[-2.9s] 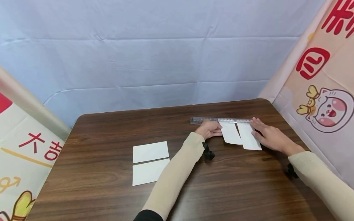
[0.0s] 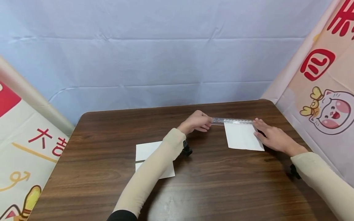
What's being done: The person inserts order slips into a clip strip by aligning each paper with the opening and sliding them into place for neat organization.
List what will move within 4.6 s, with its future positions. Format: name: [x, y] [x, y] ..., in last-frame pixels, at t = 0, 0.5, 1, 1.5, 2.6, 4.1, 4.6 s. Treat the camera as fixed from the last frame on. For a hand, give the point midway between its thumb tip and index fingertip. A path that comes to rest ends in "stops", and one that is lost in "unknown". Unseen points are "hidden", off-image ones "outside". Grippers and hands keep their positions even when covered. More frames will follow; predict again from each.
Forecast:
left hand: [216, 121] [198, 124] [180, 130] [169, 140] [163, 146] [163, 148] [160, 141]

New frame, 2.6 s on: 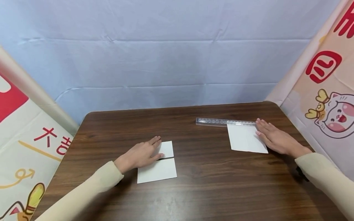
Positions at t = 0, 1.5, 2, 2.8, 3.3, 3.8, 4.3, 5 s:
white paper slip: [156, 152] [157, 152] [156, 152] [166, 136] [171, 128] [177, 127] [184, 129] [189, 131]
left hand: [166, 148] [166, 149] [163, 143] [165, 127] [168, 122] [174, 122] [181, 125] [186, 126]

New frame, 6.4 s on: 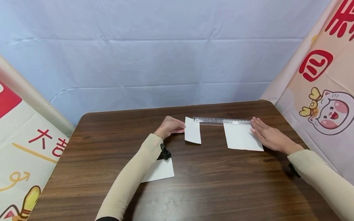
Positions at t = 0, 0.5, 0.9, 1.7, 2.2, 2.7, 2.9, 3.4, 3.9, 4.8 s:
white paper slip: [192, 131] [197, 131] [201, 131] [208, 131] [210, 132] [214, 132] [216, 132] [217, 131] [217, 132] [218, 134]
left hand: [190, 125] [194, 126] [197, 126] [204, 126] [206, 127] [210, 127] [212, 127] [214, 127] [214, 127] [212, 130]

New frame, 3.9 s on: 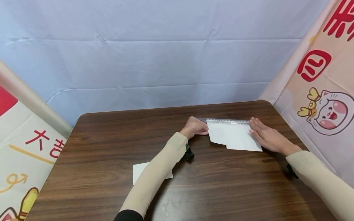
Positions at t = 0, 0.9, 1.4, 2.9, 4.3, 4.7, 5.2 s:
white paper slip: [139, 171] [139, 171] [139, 171] [139, 171] [139, 171] [139, 171] [157, 175]
left hand: [213, 128] [211, 130] [206, 129] [165, 164] [165, 167] [165, 167] [160, 166]

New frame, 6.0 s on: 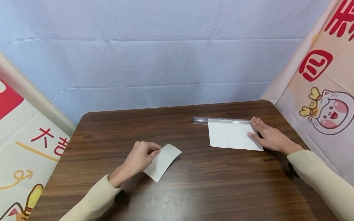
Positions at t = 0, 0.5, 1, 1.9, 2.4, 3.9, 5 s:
white paper slip: [162, 162] [167, 154] [173, 142] [184, 132] [186, 131] [194, 131] [202, 131]
left hand: [165, 151] [167, 143] [171, 135] [181, 128] [183, 127] [192, 125] [199, 125]

